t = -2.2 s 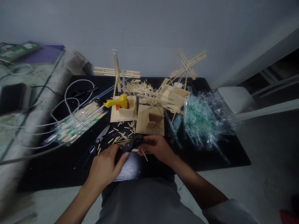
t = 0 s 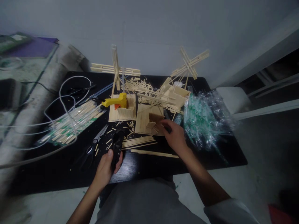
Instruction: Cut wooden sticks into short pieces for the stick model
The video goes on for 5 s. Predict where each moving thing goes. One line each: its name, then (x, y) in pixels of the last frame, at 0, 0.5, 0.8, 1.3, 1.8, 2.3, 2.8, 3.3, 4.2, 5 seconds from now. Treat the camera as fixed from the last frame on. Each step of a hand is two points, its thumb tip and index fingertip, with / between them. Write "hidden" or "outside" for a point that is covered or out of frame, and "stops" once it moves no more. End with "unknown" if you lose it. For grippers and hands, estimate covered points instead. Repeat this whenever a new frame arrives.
black hand cutter: (116, 146) (117, 146) (117, 146) (116, 146) (116, 146) (116, 146) (116, 146) (114, 147) (121, 146) (127, 147)
thin wooden stick: hidden hidden hidden hidden (140, 146) (140, 146) (141, 144) (154, 133) (136, 137) (140, 137)
left hand: (111, 149)/(121, 162) (111, 148)/(122, 162) (112, 149)/(121, 162) (111, 148)/(121, 161) (111, 149)/(121, 162) (110, 149)/(121, 162) (109, 149)/(121, 162) (108, 150)/(120, 162) (117, 152)/(126, 159) (129, 156)/(130, 156)
right hand: (160, 125)/(159, 124) (162, 133)/(162, 131) (160, 136)/(161, 133) (158, 138)/(162, 132) (155, 141)/(161, 133) (156, 141)/(156, 141) (160, 140)/(159, 143) (174, 127)/(175, 126) (135, 139)/(135, 138) (140, 139)/(141, 140)

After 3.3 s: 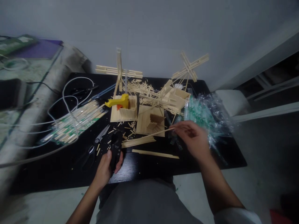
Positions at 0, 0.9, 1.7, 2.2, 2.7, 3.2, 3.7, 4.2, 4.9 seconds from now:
black hand cutter: (115, 147) (123, 146) (129, 147) (131, 152) (132, 150) (132, 149) (132, 148) (133, 149) (129, 154)
thin wooden stick: (156, 133) (138, 136) (142, 138) (142, 141) (142, 139) (142, 138) (140, 137) (141, 139) (140, 145)
left hand: (110, 149)/(121, 162) (118, 151)/(127, 159) (131, 156)/(131, 156) (133, 159)/(132, 154) (133, 158)/(132, 153) (133, 157)/(131, 155) (133, 155)/(131, 157) (134, 156)/(133, 155) (131, 161)/(130, 159)
right hand: (175, 128)/(176, 127) (137, 138)/(136, 138) (142, 139)/(142, 140) (142, 141)/(142, 143) (142, 142)/(141, 142) (142, 141)/(141, 141) (141, 140)/(140, 140) (142, 141)/(141, 141) (139, 146)/(138, 149)

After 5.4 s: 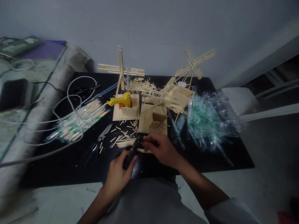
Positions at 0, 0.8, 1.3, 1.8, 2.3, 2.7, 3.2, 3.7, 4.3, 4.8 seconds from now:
thin wooden stick: (142, 142) (143, 140) (142, 143) (142, 147) (142, 152) (142, 150) (141, 144) (142, 142) (143, 149) (144, 148)
right hand: (143, 143)/(142, 146) (143, 140)/(143, 144) (143, 144)/(144, 149) (143, 148)/(145, 153) (141, 151)/(146, 156) (141, 147)/(144, 152) (140, 142)/(144, 148) (142, 142)/(142, 143) (143, 148)/(146, 157) (144, 147)/(147, 156)

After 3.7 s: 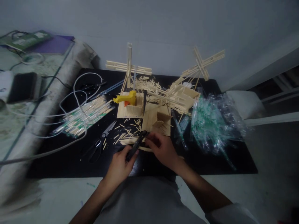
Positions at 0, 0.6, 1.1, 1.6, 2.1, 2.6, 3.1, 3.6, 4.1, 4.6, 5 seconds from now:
black hand cutter: (136, 146) (135, 152) (137, 150) (138, 147) (128, 141) (113, 140) (92, 142) (89, 138) (89, 139) (90, 138) (95, 130)
thin wooden stick: (145, 140) (146, 147) (147, 146) (144, 146) (159, 162) (136, 156) (130, 154) (129, 147) (130, 147) stops
wooden measuring guide stick: (148, 150) (148, 150) (148, 150) (148, 150) (148, 150) (148, 150) (154, 151) (156, 147) (157, 147) (158, 149) (156, 150)
left hand: (137, 151)/(135, 155) (137, 157)/(135, 160) (138, 156)/(135, 159) (139, 151)/(139, 153) (135, 150)/(133, 156) (121, 151)/(123, 161) (112, 148)/(109, 155) (109, 145)/(106, 152) (111, 144)/(107, 150) (111, 143)/(107, 150) (115, 138)/(110, 146)
right hand: (145, 140)/(146, 141) (147, 147)/(149, 156) (148, 145)/(150, 154) (143, 144)/(146, 154) (149, 140)/(146, 138) (156, 145)/(162, 148) (155, 153)/(154, 150) (160, 149)/(156, 150) (160, 149)/(157, 149) (159, 152)/(157, 150) (155, 152)/(154, 151)

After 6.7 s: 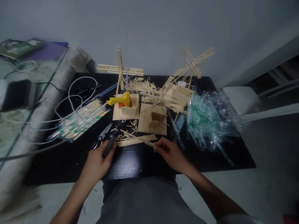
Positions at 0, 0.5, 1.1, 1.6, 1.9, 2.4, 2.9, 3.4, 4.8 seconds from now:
black hand cutter: (112, 140) (111, 139) (131, 146) (130, 147) (130, 147) (130, 146) (132, 147) (132, 146) (128, 152)
thin wooden stick: (135, 136) (136, 133) (130, 131) (129, 131) (129, 131) (129, 130) (132, 132) (128, 132) (135, 138)
wooden measuring guide stick: (152, 145) (152, 144) (148, 142) (147, 141) (147, 141) (147, 140) (149, 142) (151, 142) (159, 147)
left hand: (115, 145)/(113, 150) (116, 144)/(114, 149) (129, 154)/(132, 135) (129, 154)/(132, 137) (129, 154)/(132, 138) (126, 155)/(131, 139) (129, 155)/(134, 139) (131, 154)/(133, 138) (130, 155)/(125, 159)
right hand: (154, 147)/(156, 149) (154, 145)/(157, 148) (149, 144)/(142, 140) (148, 143)/(141, 140) (147, 143)/(141, 140) (147, 143)/(141, 142) (140, 144)/(145, 148) (136, 143)/(151, 151) (151, 144)/(146, 143)

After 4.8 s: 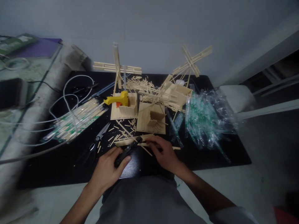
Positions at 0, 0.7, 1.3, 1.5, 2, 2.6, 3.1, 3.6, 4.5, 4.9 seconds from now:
black hand cutter: (127, 152) (129, 151) (128, 155) (130, 155) (131, 155) (123, 151) (120, 140) (119, 142) (117, 144) (108, 143)
thin wooden stick: (134, 138) (135, 138) (138, 142) (139, 145) (141, 145) (148, 153) (136, 162) (137, 151) (135, 152) (129, 148)
left hand: (129, 155)/(124, 159) (129, 153)/(124, 161) (128, 156)/(126, 158) (128, 158)/(125, 160) (130, 157)/(126, 163) (127, 153)/(123, 160) (132, 147)/(129, 151) (129, 149)/(124, 160) (127, 151)/(122, 162) (120, 151)/(117, 158)
right hand: (150, 144)/(144, 143) (143, 152)/(143, 151) (143, 155)/(147, 158) (145, 158)/(147, 159) (145, 161)/(143, 145) (147, 161)/(142, 150) (146, 177)/(140, 176) (156, 156)/(151, 147) (159, 123)/(160, 126) (150, 150)/(147, 146)

